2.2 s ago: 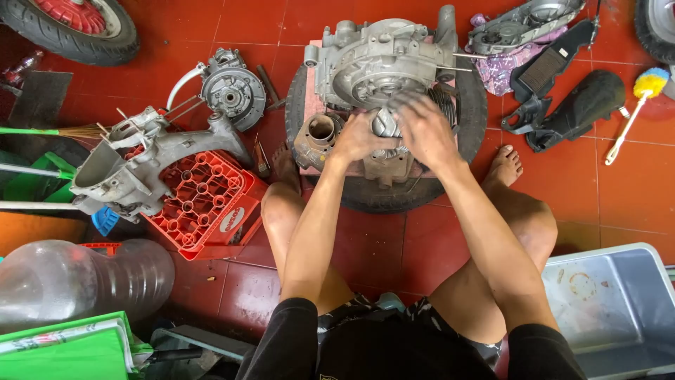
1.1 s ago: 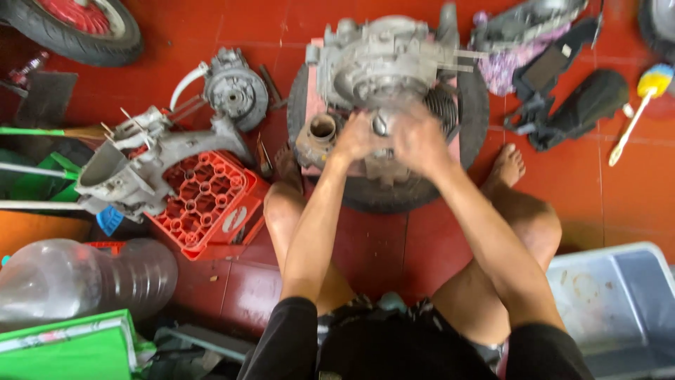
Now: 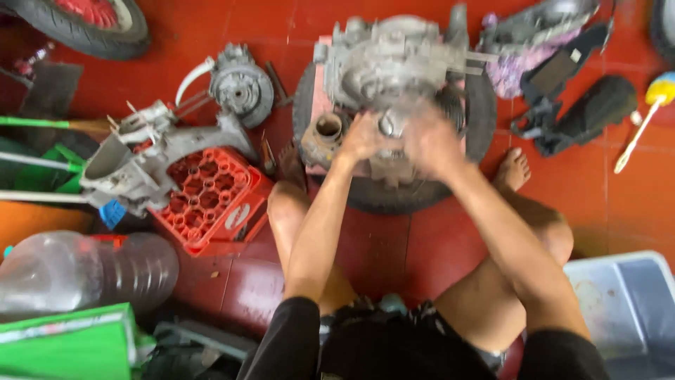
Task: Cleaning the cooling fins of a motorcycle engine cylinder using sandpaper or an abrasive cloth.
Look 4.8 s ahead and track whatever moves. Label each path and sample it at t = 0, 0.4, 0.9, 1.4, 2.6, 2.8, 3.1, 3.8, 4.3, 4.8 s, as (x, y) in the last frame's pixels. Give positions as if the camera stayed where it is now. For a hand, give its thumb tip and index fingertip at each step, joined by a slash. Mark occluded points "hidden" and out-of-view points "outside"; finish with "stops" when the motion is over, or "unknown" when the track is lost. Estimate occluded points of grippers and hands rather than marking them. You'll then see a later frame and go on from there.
grey sandpaper piece: (407, 109) (404, 108) (392, 116) (387, 121) (432, 96) (420, 104) (420, 101) (398, 113) (400, 113) (426, 104)
left hand: (410, 148)/(393, 123) (404, 149)/(391, 128) (398, 144)/(381, 113) (396, 143)/(387, 103) (409, 148)/(395, 115) (408, 150)/(394, 116) (409, 149)/(395, 116) (399, 145)/(389, 122) (399, 146)/(388, 122) (405, 148)/(394, 120)
right hand: (396, 126)/(404, 116) (397, 132)/(402, 129) (395, 133)/(398, 130) (385, 140)/(392, 137) (431, 100)/(428, 108) (416, 118)/(410, 115) (412, 123)/(417, 122) (390, 135)/(393, 138) (395, 134)/(400, 132) (417, 111)/(420, 104)

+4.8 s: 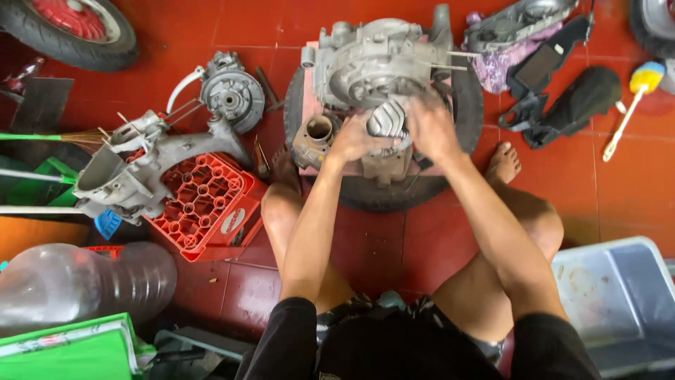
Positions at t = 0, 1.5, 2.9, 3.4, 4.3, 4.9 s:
grey sandpaper piece: (416, 102) (391, 109) (430, 98) (428, 114) (418, 105) (422, 104)
left hand: (396, 146)/(385, 119) (396, 149)/(382, 127) (396, 150)/(383, 126) (406, 146)/(384, 114) (405, 146)/(387, 114) (399, 135)/(386, 103)
right hand: (407, 109)/(410, 103) (392, 125)/(395, 122) (415, 109)/(421, 103) (424, 118)/(420, 120) (419, 113)/(418, 113) (428, 113)/(423, 113)

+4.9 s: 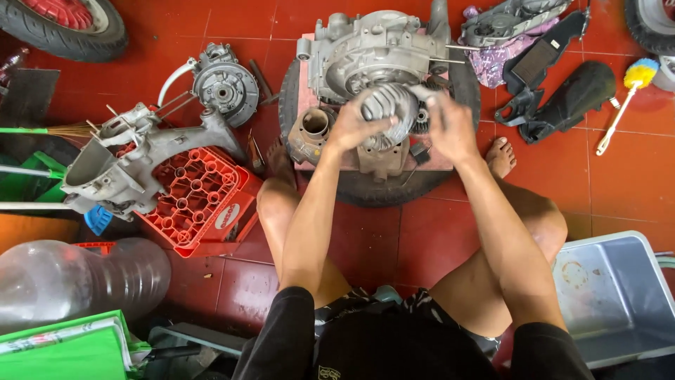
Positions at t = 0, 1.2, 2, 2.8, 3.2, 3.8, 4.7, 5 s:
grey sandpaper piece: (423, 93) (424, 87) (416, 84) (417, 83) (420, 86) (434, 74) (414, 76) (419, 78)
left hand: (400, 125)/(386, 92) (365, 92)/(376, 113) (360, 80)/(359, 102) (367, 89)/(360, 100) (364, 89)/(361, 104) (355, 78)/(360, 83) (368, 88)/(370, 92) (370, 89)/(372, 96)
right hand: (429, 102)/(424, 102) (443, 87)/(445, 90) (434, 90)/(438, 90) (433, 87)/(437, 85) (435, 91)/(440, 93) (454, 78)/(451, 74) (435, 78)/(421, 73) (441, 80)/(440, 75)

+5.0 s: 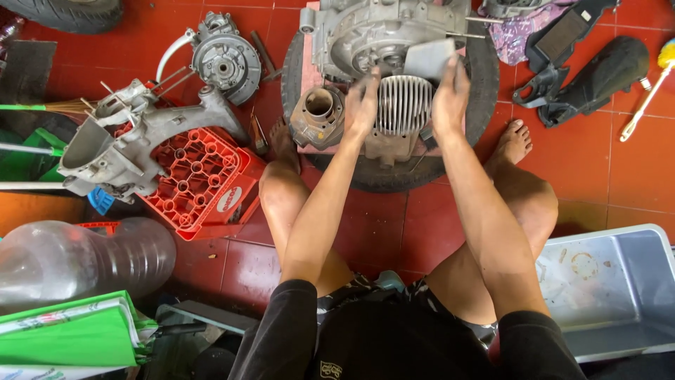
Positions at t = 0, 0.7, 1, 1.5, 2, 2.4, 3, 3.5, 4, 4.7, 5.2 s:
silver finned cylinder head: (403, 104) (403, 102) (403, 106) (404, 105) (405, 106) (396, 114) (393, 118) stops
grey sandpaper piece: (429, 59) (429, 62) (427, 66) (428, 65) (430, 69) (425, 83) (418, 91) (422, 89) (396, 106) (412, 94) (410, 93)
left hand: (376, 71)/(378, 78) (367, 72)/(371, 87) (375, 73)/(377, 85) (367, 71)/(372, 88) (373, 71)/(368, 78) (381, 67)/(371, 77) (371, 71)/(371, 86) (383, 86)/(378, 93) (381, 83)/(381, 96) (383, 83)/(385, 95) (380, 84)/(379, 101)
right hand: (453, 62)/(452, 56) (453, 68)/(449, 63) (450, 72)/(443, 69) (453, 71)/(446, 68) (447, 72)/(450, 73) (435, 89)/(438, 89) (424, 96)/(424, 105) (417, 96)/(415, 92) (387, 127)/(380, 119) (399, 110)/(403, 87) (400, 109)/(404, 84)

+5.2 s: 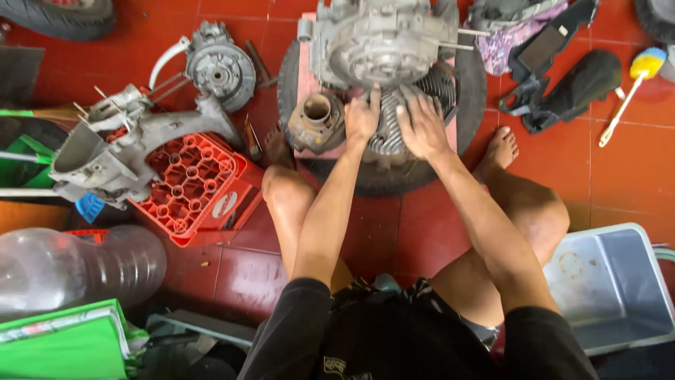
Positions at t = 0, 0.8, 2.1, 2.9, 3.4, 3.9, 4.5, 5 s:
grey sandpaper piece: (407, 95) (402, 101) (403, 99) (401, 104) (416, 102) (403, 106) (413, 103) (393, 114)
right hand: (397, 110)/(400, 86) (388, 120)/(400, 101) (396, 100)/(392, 101) (391, 115)/(394, 111) (409, 114)/(413, 113) (396, 119)/(397, 117) (407, 112)/(411, 118) (393, 133)/(389, 126)

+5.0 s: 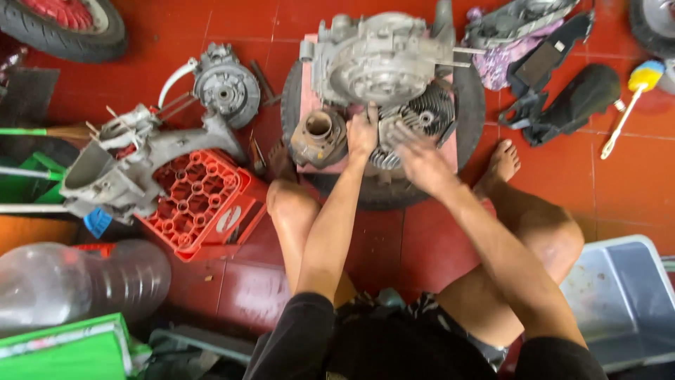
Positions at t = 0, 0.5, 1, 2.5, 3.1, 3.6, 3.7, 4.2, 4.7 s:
grey sandpaper piece: (392, 130) (405, 123) (414, 108) (417, 110) (417, 116) (419, 122) (418, 121) (417, 115) (415, 123)
left hand: (372, 105)/(373, 121) (373, 103)/(373, 114) (373, 100)/(375, 113) (397, 109)/(386, 107) (395, 113)/(389, 111) (395, 111)/(397, 104) (394, 107)/(394, 98) (402, 112)/(381, 105) (391, 101)/(371, 110)
right hand: (393, 148)/(389, 141) (405, 142)/(411, 141) (416, 125)/(420, 123) (417, 113)/(413, 117) (417, 118)/(414, 127) (417, 128)/(419, 137) (417, 126)/(417, 127) (415, 118)/(414, 116) (409, 131)/(413, 135)

